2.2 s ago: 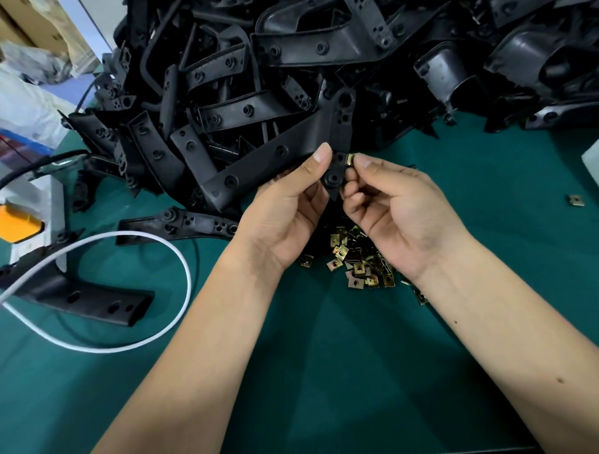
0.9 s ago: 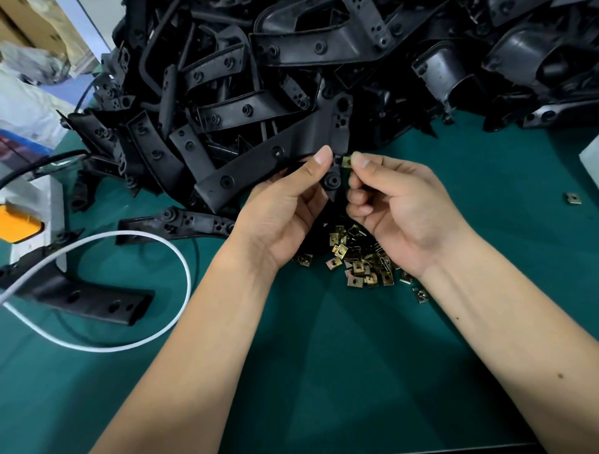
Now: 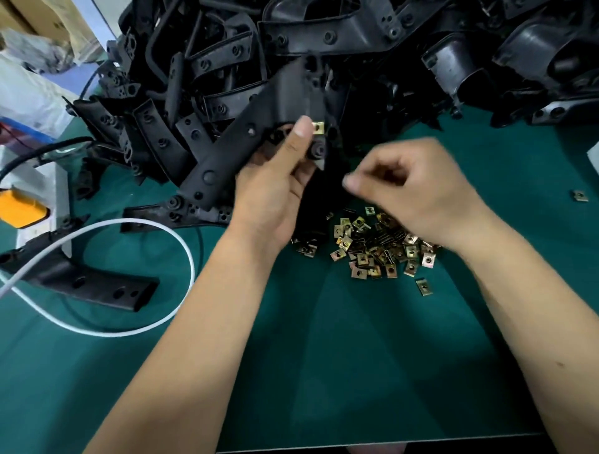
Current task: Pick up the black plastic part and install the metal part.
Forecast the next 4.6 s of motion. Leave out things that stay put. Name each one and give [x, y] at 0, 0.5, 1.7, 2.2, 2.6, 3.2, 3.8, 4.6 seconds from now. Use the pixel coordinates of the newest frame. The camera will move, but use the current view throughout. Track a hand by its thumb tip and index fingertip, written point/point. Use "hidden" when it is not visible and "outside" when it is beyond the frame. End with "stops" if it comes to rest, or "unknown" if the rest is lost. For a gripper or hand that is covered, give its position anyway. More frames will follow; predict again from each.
black angled plastic bracket: [253, 129] [249, 130] [260, 132] [259, 129] [274, 131] [273, 135] [289, 142] [298, 143]
brass clip nut: [317, 127] [310, 125] [320, 134] [315, 144] [328, 154] [332, 153] [345, 169] hidden
brass clip nut: hidden hidden [367, 181] [359, 164] [365, 155] [364, 137] [370, 134] [369, 138]
left hand: [310, 130]/[311, 128] [300, 122]/[308, 130] [310, 127]/[317, 133] [307, 134]/[310, 141] [322, 142]/[318, 152] [323, 142]/[340, 154] [337, 161]/[351, 165] [354, 166]/[354, 172]
right hand: [344, 178]/[353, 189] [333, 230]/[341, 232] [359, 192]/[347, 181] [356, 173]/[364, 138] [365, 152]/[367, 151] [361, 150]/[367, 133] [377, 135]/[371, 146] [373, 136]/[374, 161]

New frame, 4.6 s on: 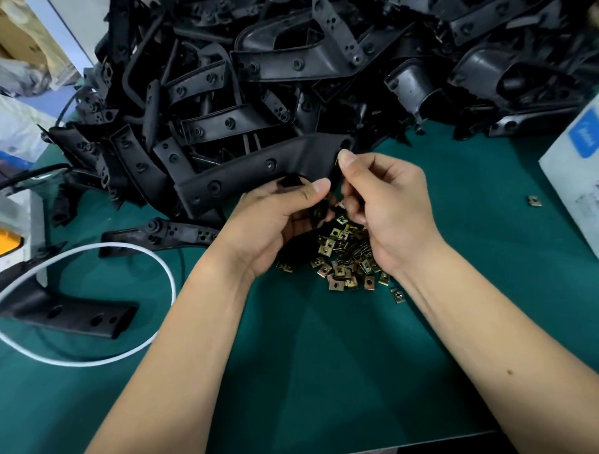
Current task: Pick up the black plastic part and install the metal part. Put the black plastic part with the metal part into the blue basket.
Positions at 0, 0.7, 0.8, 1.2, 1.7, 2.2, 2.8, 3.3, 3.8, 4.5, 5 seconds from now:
black angled plastic bracket: [271, 165] outside outside outside outside hidden hidden hidden hidden hidden hidden
black angled plastic bracket: [229, 123] [229, 123] [229, 123] [229, 123] [229, 123] [229, 123] [229, 123] [145, 130] [221, 169] [258, 229] [252, 224]
brass clip nut: hidden hidden hidden hidden hidden hidden hidden [278, 248] [278, 242] [307, 183] [304, 179]
left hand: [326, 184]/[327, 190] outside outside outside outside outside [251, 205]/[260, 168] [174, 139]/[181, 130] [208, 157]/[229, 153] [270, 204]/[284, 171] [265, 206]/[276, 183]
right hand: [343, 155]/[345, 179] outside outside outside outside outside [284, 268]/[284, 237] [269, 256]/[265, 233] [275, 242]/[280, 219] [310, 180]/[305, 173] [314, 184]/[304, 170]

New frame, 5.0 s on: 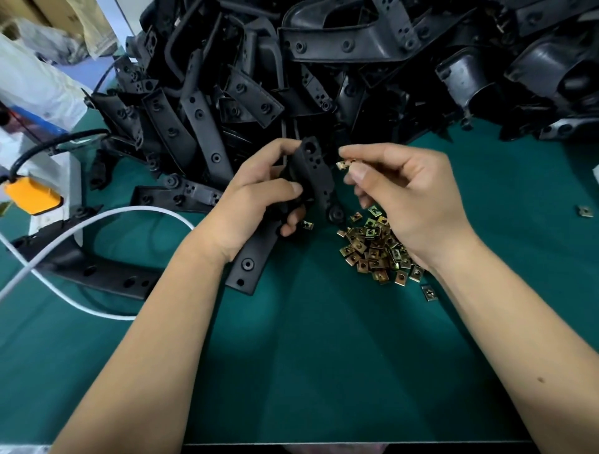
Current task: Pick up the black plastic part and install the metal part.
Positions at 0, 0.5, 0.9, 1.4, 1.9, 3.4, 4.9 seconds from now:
black angled plastic bracket: [284, 206] [295, 185] [284, 181] [291, 194] [288, 194] [297, 203] [299, 228]
brass clip nut: [343, 165] [343, 169] [343, 172] [343, 177] [341, 177] [339, 203] [347, 217]
left hand: [300, 188]/[312, 166] [343, 198]/[307, 147] [320, 179]/[298, 152] [330, 213]/[324, 167] [327, 195]/[316, 170] [340, 211]/[324, 179] [331, 192]/[341, 198]
right hand: [353, 170]/[344, 155] [338, 187]/[344, 173] [340, 183]/[336, 173] [350, 180]/[341, 172] [347, 179]/[344, 175] [342, 198]/[342, 209] [348, 163]/[355, 192]

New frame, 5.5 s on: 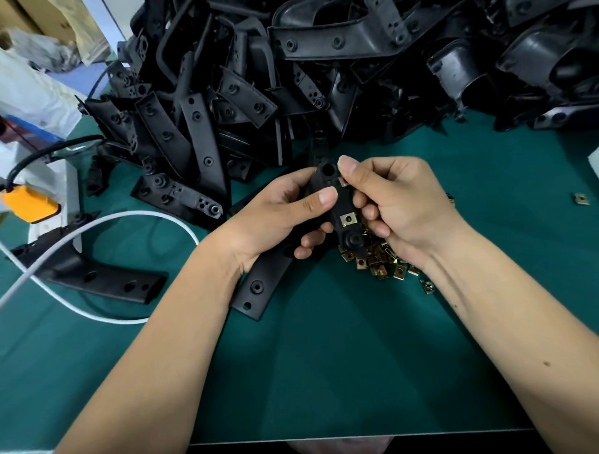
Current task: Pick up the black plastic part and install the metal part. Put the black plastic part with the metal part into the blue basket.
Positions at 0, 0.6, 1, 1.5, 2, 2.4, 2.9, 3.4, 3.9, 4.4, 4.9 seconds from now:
black angled plastic bracket: [299, 229] [296, 218] [298, 223] [301, 222] [590, 210] outside outside outside hidden hidden hidden
black angled plastic bracket: [83, 274] [83, 274] [83, 274] [83, 274] [83, 274] [83, 274] [83, 274] [83, 274] [83, 274] [68, 260] [52, 245]
brass clip nut: [348, 219] [346, 204] [351, 215] hidden hidden hidden hidden hidden hidden hidden hidden
brass clip nut: [343, 181] [334, 170] [338, 181] [329, 173] hidden hidden hidden hidden hidden hidden hidden
left hand: [331, 194]/[339, 198] [328, 181]/[330, 183] [323, 177]/[328, 196] [321, 168]/[325, 186] outside/[573, 147] outside outside outside [470, 159]/[486, 160] [93, 218]/[87, 205] [70, 229]/[44, 253]
right hand: [341, 160]/[351, 188] [343, 162]/[336, 175] [342, 177]/[351, 192] [338, 164]/[331, 178] [586, 181]/outside outside outside outside [457, 257]/[451, 253] [153, 297]/[162, 264] [99, 262]/[114, 248]

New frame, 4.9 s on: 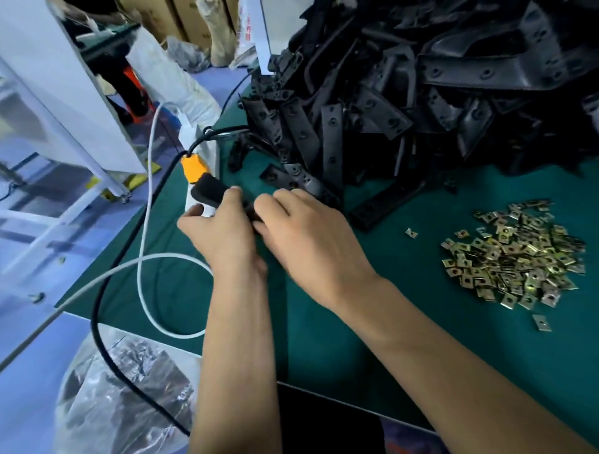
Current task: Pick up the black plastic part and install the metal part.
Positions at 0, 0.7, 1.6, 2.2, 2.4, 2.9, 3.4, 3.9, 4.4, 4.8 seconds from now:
black angled plastic bracket: [229, 199] [463, 221] [461, 203] [458, 215] [455, 218] [452, 218] [457, 222] [417, 184] [431, 192] [435, 191]
brass clip nut: hidden hidden hidden [514, 199] [513, 199] [513, 196] [501, 205] [446, 143] [464, 155] [466, 153]
brass clip nut: hidden hidden hidden hidden hidden hidden hidden hidden [455, 262] [467, 241]
left hand: [233, 192]/[210, 205] [489, 193]/[515, 177] [495, 222]/[491, 171] [501, 224]/[487, 207] [494, 209]/[484, 207] [493, 212]/[484, 212] [497, 220]/[491, 210] [439, 149]/[432, 156] [456, 173]/[465, 144] [461, 176]/[472, 146]
right hand: [258, 219]/[267, 212] [473, 254]/[477, 236] [509, 203]/[512, 204] [518, 202]/[522, 202] [522, 200]/[519, 194] [522, 200]/[526, 194] [505, 203]/[509, 203] [474, 232]/[481, 238] [451, 257]/[472, 256] [463, 239]/[483, 244]

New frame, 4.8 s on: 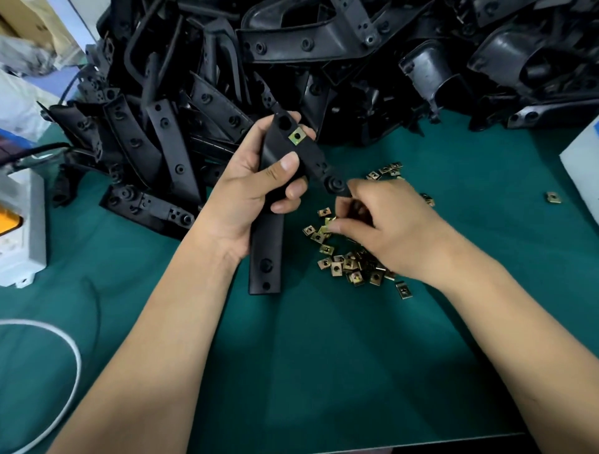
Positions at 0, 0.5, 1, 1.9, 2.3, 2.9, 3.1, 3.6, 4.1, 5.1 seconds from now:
black angled plastic bracket: [271, 187] [293, 201] [296, 202] [290, 214] [290, 214] [290, 214] [290, 214] [305, 204] [297, 199] [303, 200]
brass clip nut: [297, 137] [326, 161] [330, 165] [325, 176] [325, 176] [325, 176] [325, 176] [340, 174] [334, 156] [339, 164]
brass clip nut: [327, 227] [346, 180] [348, 194] [347, 173] [344, 181] [365, 161] [366, 177] [353, 184] [356, 180] [350, 195]
left hand: [299, 162]/[299, 129] [341, 205]/[328, 153] [344, 197]/[328, 172] [338, 183]/[339, 153] [344, 189]/[336, 182] [334, 196]/[330, 173] [310, 168]/[295, 160] [315, 204]/[307, 148] [310, 194]/[309, 149] [349, 202]/[323, 153]
right hand: [323, 226]/[342, 227] [352, 173]/[349, 177] [348, 184]/[341, 190] [347, 182]/[348, 170] [346, 186]/[346, 180] [373, 173]/[367, 161] [365, 183]/[368, 168] [359, 183]/[355, 180] [360, 180]/[358, 176] [354, 193]/[362, 172]

